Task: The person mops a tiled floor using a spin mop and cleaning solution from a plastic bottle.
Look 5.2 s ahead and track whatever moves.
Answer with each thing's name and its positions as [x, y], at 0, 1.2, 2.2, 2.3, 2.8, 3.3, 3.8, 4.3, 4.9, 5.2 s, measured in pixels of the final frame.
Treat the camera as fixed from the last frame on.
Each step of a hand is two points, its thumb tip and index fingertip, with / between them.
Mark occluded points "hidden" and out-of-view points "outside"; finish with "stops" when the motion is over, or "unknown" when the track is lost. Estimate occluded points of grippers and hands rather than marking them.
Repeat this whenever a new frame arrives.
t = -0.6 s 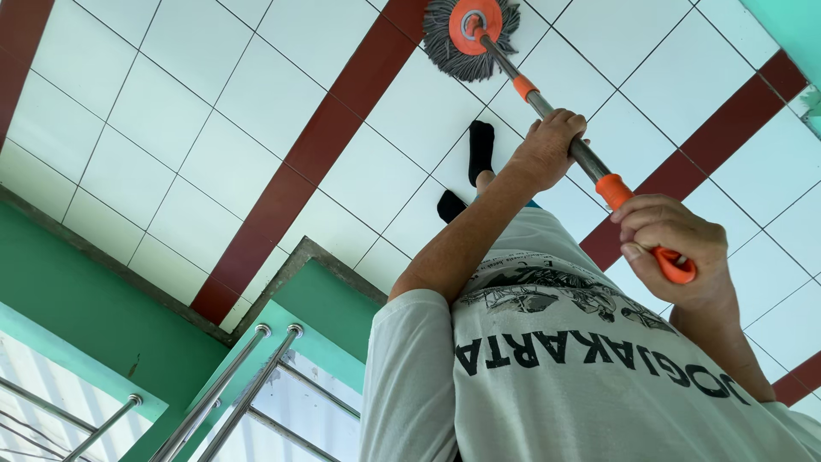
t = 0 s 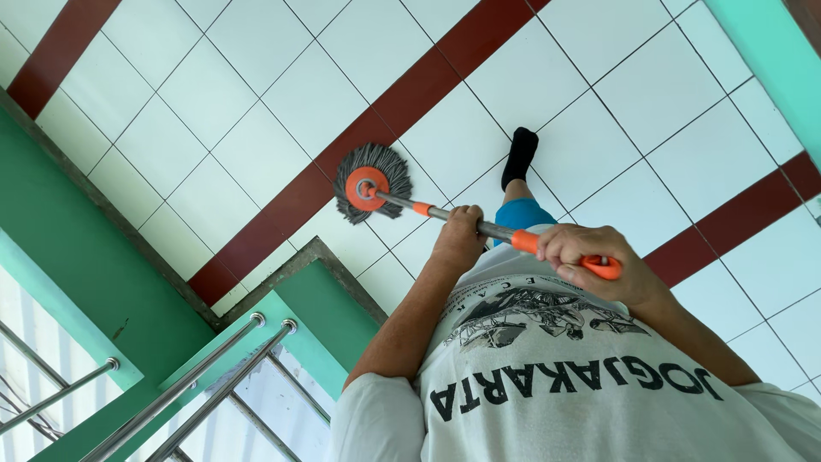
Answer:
orange spin mop with grey strands: [422, 208] outside outside outside outside outside outside outside outside outside
left hand: [483, 233]/[481, 221] outside outside outside outside outside outside outside outside outside
right hand: [559, 274]/[576, 275] outside outside outside outside outside outside outside outside outside

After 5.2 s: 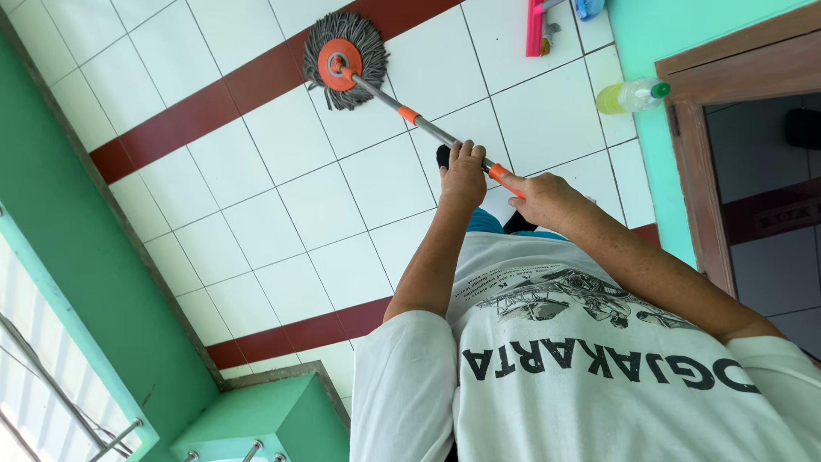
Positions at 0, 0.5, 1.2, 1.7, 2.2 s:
orange spin mop with grey strands: [408, 114] [358, 191] [471, 5] [511, 43] [661, 126]
left hand: [476, 171]/[482, 155] [445, 186]/[434, 176] [514, 116]/[531, 100] [544, 143]/[558, 133] [722, 194]/[736, 176]
right hand: [511, 203]/[499, 171] [466, 189]/[449, 180] [537, 155]/[548, 136] [579, 194]/[586, 168] outside

